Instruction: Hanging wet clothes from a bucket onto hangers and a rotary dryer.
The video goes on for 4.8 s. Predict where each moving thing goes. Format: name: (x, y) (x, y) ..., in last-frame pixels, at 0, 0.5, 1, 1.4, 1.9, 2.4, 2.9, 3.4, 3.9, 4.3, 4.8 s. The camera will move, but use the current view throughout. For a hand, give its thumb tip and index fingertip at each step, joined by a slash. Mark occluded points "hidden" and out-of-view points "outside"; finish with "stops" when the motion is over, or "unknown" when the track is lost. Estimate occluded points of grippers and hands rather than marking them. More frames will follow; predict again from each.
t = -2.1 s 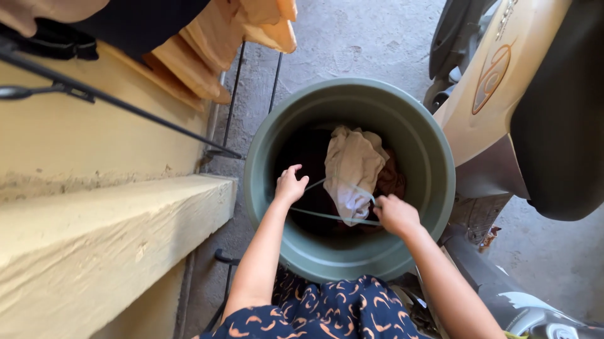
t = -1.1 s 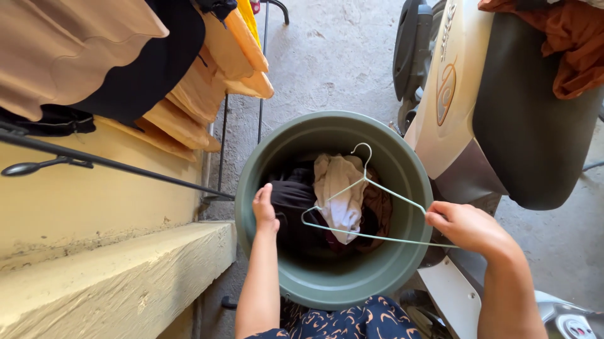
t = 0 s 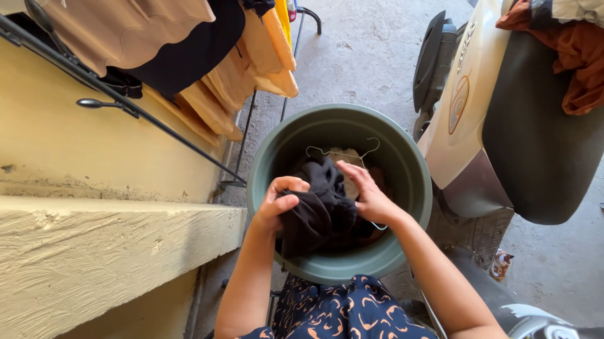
black elastic-waist shorts: (316, 207) (326, 202) (294, 185) (318, 187) (309, 196) (311, 207) (301, 215) (309, 208) (322, 217) (306, 201) (332, 214)
left hand: (293, 198)/(293, 197) (328, 207)/(310, 182) (250, 177)/(237, 155) (285, 196)/(291, 186) (295, 177)/(306, 166) (312, 207)/(325, 187) (281, 185)/(257, 168) (282, 185)/(294, 174) (296, 188)/(300, 182) (278, 172)/(303, 169) (308, 188)/(309, 188)
right hand: (341, 199)/(343, 161) (349, 169)/(346, 171) (334, 193)/(353, 165) (380, 161)/(381, 139) (349, 173)/(357, 167) (322, 199)/(321, 190) (332, 196)/(329, 189) (338, 197)/(328, 176) (354, 198)/(329, 191) (350, 188)/(346, 170) (320, 195)/(311, 178)

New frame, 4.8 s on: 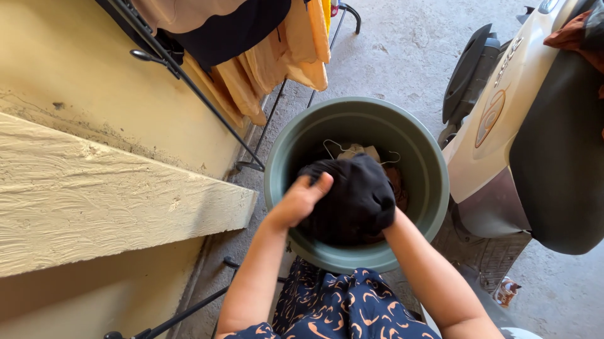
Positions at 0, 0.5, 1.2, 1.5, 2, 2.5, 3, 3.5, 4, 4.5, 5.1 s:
mint green wire hanger: (361, 156) (361, 156) (361, 156) (361, 156) (361, 156) (369, 182) (373, 146) (450, 213) (360, 169) (376, 149) (332, 171)
black elastic-waist shorts: (351, 200) (314, 176) (323, 176) (329, 182) (326, 186) (330, 189) (311, 173) (314, 175) (308, 183) (311, 174) (315, 181)
left hand: (326, 176)/(325, 177) (252, 150)/(263, 151) (305, 177)/(292, 158) (282, 167)/(288, 167) (279, 173)/(280, 168) (300, 172)/(296, 173) (279, 136)/(287, 130) (294, 138)/(299, 138) (278, 137)/(282, 138) (291, 137)/(295, 133) (246, 153)/(242, 155)
right hand: (337, 184)/(331, 165) (391, 146)/(397, 138) (371, 153)/(363, 147) (379, 161)/(389, 145) (365, 177)/(360, 160) (381, 215)/(381, 212) (413, 178)/(407, 184) (459, 149)/(445, 144) (394, 187)/(387, 180) (429, 145)/(409, 159) (378, 161)/(395, 171)

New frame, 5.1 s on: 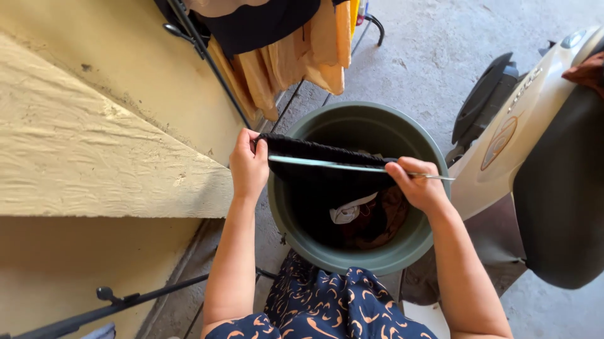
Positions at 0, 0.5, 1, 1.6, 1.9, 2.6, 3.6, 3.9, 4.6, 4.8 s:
mint green wire hanger: (344, 167) (347, 171) (331, 166) (300, 148) (300, 88) outside outside outside outside outside
black elastic-waist shorts: (326, 174) (337, 181) (338, 194) (326, 188) (342, 168) (336, 19) outside outside outside outside
left hand: (263, 137)/(259, 138) (268, 151)/(265, 149) (305, 171)/(300, 173) (258, 157)/(254, 159) (241, 130)/(221, 111) (230, 60)/(216, 33) outside outside outside outside
right hand: (390, 164)/(404, 176) (359, 165)/(368, 168) (348, 177)/(345, 166) (391, 172)/(397, 172) (412, 143)/(415, 140) outside outside outside outside outside

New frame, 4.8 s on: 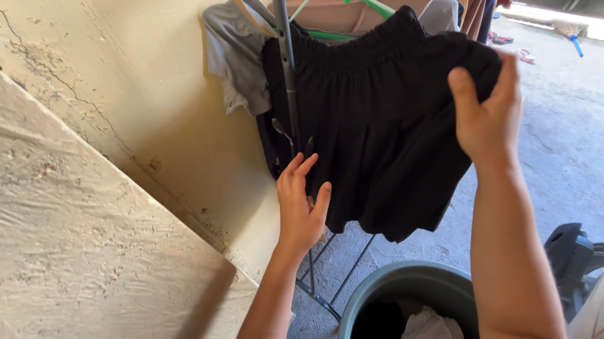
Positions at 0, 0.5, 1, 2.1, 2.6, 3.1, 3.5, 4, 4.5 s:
black elastic-waist shorts: (377, 122) (386, 263) stops
white garment: (431, 325) (431, 325) (431, 325) outside outside outside outside outside outside
left hand: (328, 184)/(313, 157) (341, 209)/(328, 178) (420, 329)/(406, 290) outside outside outside outside outside outside
right hand: (458, 75)/(475, 60) (441, 169)/(467, 143) outside/(530, 316) outside outside outside outside outside outside

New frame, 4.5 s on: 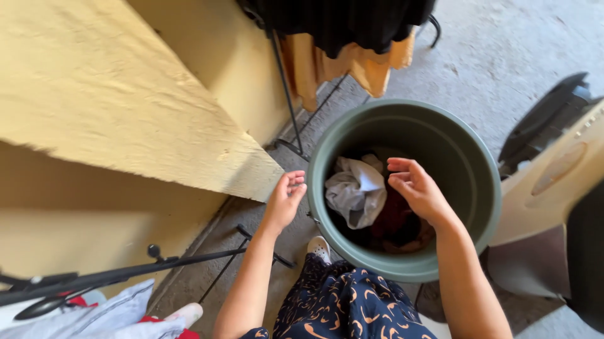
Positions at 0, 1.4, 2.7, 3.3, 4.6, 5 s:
left hand: (304, 185)/(302, 174) outside outside outside outside outside
right hand: (392, 179)/(391, 163) outside outside outside outside outside

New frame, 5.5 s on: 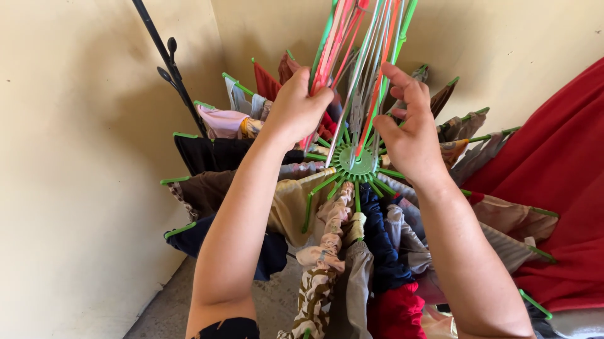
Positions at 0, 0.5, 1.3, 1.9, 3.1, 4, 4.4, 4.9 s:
bunch of mostly pink hangers: (335, 47) (313, 47) (233, 133) (222, 169) outside outside outside outside
left hand: (329, 87)/(324, 77) (316, 83)/(310, 71) (259, 218)/(253, 203) (233, 275)/(238, 276) (584, 247)/(573, 231) outside outside outside
right hand: (379, 122)/(385, 69) (374, 124)/(382, 70) (358, 137)/(365, 90) (349, 160)/(356, 116) outside outside outside outside

